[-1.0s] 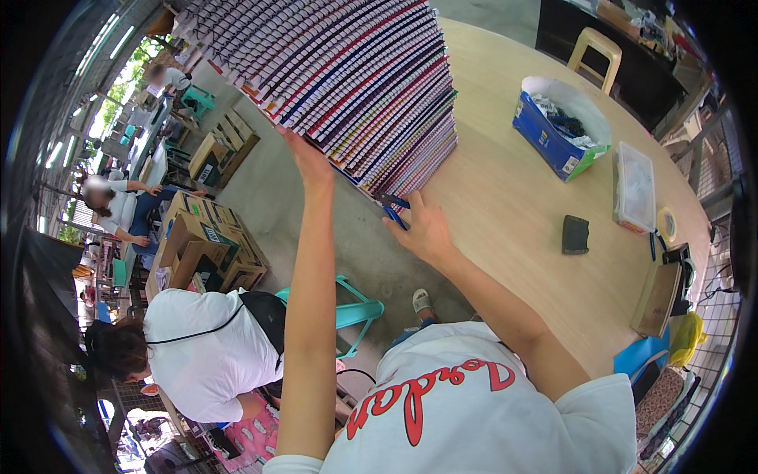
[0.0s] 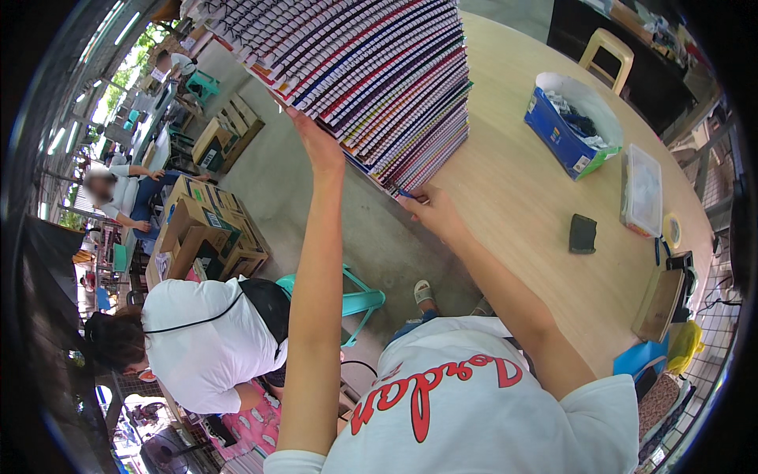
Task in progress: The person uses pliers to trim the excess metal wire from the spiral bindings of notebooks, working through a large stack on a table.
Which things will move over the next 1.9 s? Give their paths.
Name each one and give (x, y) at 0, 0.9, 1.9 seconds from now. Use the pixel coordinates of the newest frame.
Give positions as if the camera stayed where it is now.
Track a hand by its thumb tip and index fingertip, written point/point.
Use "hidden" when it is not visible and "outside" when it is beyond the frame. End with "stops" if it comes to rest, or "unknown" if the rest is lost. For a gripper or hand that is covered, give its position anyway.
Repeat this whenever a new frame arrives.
right hand: (403, 202)/(409, 204) (406, 210)/(419, 196) (411, 207)/(421, 192)

